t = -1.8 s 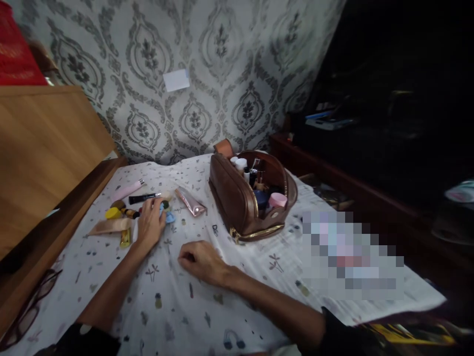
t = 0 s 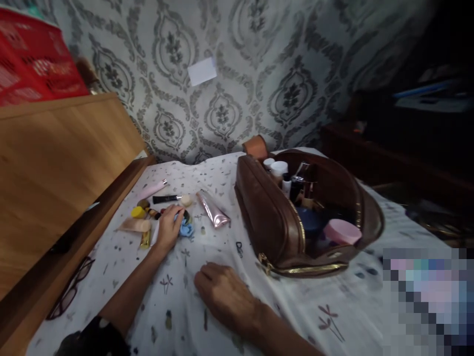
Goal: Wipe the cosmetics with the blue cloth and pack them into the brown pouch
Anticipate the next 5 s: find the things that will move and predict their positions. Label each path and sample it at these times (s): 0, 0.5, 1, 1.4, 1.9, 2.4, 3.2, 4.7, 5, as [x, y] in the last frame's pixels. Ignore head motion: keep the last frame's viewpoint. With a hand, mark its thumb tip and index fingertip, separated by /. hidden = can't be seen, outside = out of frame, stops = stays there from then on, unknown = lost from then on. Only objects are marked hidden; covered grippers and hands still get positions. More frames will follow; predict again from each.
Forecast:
blue cloth: [185, 228] [177, 224] [171, 221] [171, 216] [200, 275] [186, 254] [184, 276] [177, 271] [176, 272]
black tube with silver cap: [167, 199] [167, 199] [170, 196] [169, 188] [216, 234] [213, 271] [206, 266] [209, 258] [207, 263]
left hand: [184, 209]/[187, 211] [172, 202]/[177, 197] [176, 202]/[177, 202] [174, 192]/[172, 188] [209, 237]/[207, 244] [181, 231]/[187, 225] [188, 243]/[191, 248] [183, 241]/[187, 239] [182, 240]/[187, 239]
right hand: [200, 284]/[200, 288] [196, 283]/[199, 289] [196, 286]/[202, 287] [198, 281]/[198, 280] [206, 250]/[207, 235] [189, 255]/[193, 253] [183, 287]/[189, 264] [192, 272]/[200, 252] [191, 273]/[196, 258]

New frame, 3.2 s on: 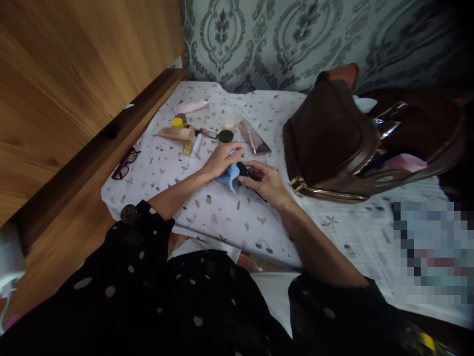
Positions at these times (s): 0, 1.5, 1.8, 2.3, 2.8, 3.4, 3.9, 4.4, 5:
blue cloth: [230, 176] [227, 169] [228, 169] [241, 181] [240, 186] [233, 185] [223, 169] [244, 151] [244, 165]
black tube with silver cap: [248, 175] [251, 171] [250, 172] [248, 179] [252, 161] [252, 166] [242, 161] [245, 162] hidden
left hand: [244, 150]/[241, 157] [244, 146]/[240, 149] [244, 143]/[240, 150] [254, 153]/[249, 139] [262, 172]/[258, 142] [262, 171]/[259, 159] [235, 133]/[232, 135] [248, 150]/[251, 138] [247, 169]/[257, 163]
right hand: [237, 178]/[238, 167] [249, 168]/[251, 161] [255, 165]/[247, 164] [254, 169]/[253, 167] [265, 161]/[263, 158] [286, 148]/[275, 146] [278, 152]/[272, 155] [255, 164]/[256, 163] [251, 169]/[253, 168]

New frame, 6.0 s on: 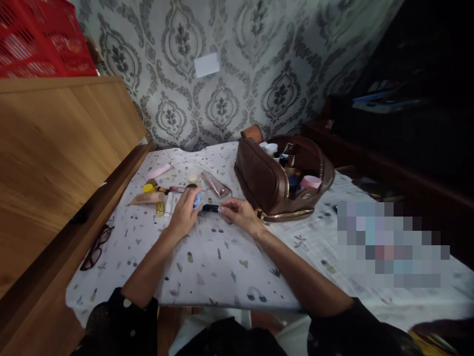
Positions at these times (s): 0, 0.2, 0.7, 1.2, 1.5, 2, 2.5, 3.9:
blue cloth: [196, 202] [218, 216] [204, 213] [207, 211] [207, 206] [205, 205] [201, 206] [231, 181]
black tube with silver cap: [210, 209] [211, 209] [214, 209] [220, 205] [222, 201] [230, 224] [232, 228] [273, 217]
left hand: [200, 202]/[204, 190] [216, 218]/[226, 202] [205, 214]/[211, 204] [214, 213]/[213, 205] [216, 209]/[214, 203] [215, 206]/[212, 202] [216, 209]/[210, 211] [243, 180]/[245, 179]
right hand: [217, 208]/[222, 210] [219, 206]/[222, 211] [217, 203]/[222, 208] [223, 201]/[227, 203] [222, 203]/[219, 205] [212, 218]/[217, 221] [216, 211]/[211, 228] [279, 204]/[275, 199]

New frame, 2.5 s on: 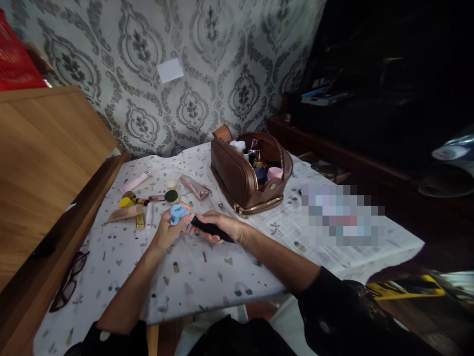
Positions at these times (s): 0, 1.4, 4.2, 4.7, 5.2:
blue cloth: [179, 214] [203, 184] hidden hidden [256, 184]
black tube with silver cap: [211, 229] [241, 213] [257, 134] [250, 138] [264, 124]
left hand: [193, 214]/[189, 217] [214, 182]/[216, 180] unknown
right hand: [194, 216]/[192, 234] [243, 201]/[242, 196] [261, 129]/[260, 126] [254, 135]/[253, 133] [269, 120]/[272, 117]

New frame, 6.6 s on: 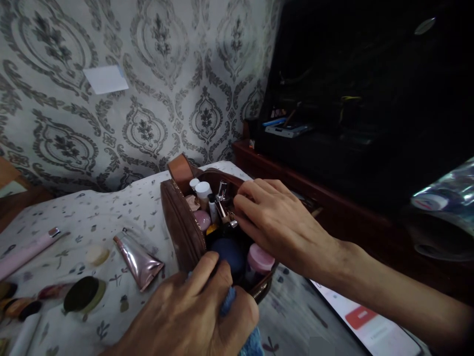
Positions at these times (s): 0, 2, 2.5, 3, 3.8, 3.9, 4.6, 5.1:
blue cloth: [236, 316] hidden hidden [211, 318] outside outside outside outside
right hand: [240, 207]/[238, 215] [211, 206]/[207, 213] unknown

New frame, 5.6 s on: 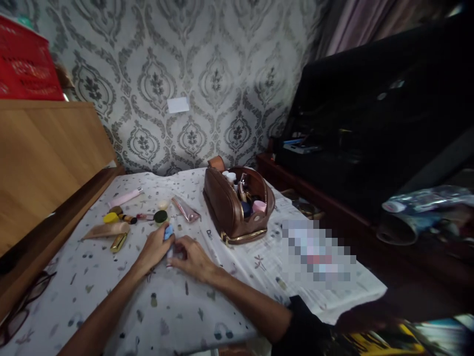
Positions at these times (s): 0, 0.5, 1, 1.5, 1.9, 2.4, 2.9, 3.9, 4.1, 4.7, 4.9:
blue cloth: [168, 233] [166, 231] [160, 232] [161, 233] [175, 236] [175, 235] [159, 231] [164, 234] [173, 239] stops
slim white tube: [170, 255] [178, 244] [175, 240] [177, 238] [184, 236] [189, 232] [176, 236] [174, 236] [180, 230] [187, 229] [191, 230]
left hand: [172, 234]/[172, 229] [175, 226]/[169, 236] [171, 221]/[166, 232] [171, 220]/[170, 230] [189, 240]/[187, 222] [189, 239]/[186, 228] [170, 220]/[170, 226] [157, 217]/[171, 220] [179, 229]/[182, 233] [189, 237]/[185, 237] [190, 241]/[187, 233]
right hand: [169, 263]/[172, 250] [181, 252]/[174, 237] [181, 250]/[172, 238] [178, 248]/[175, 240] [180, 242]/[186, 221] [190, 229]/[194, 223] [186, 233]/[193, 232] [181, 247]/[182, 246] [181, 244]/[184, 247] [186, 228]/[188, 230] [189, 224]/[193, 229]

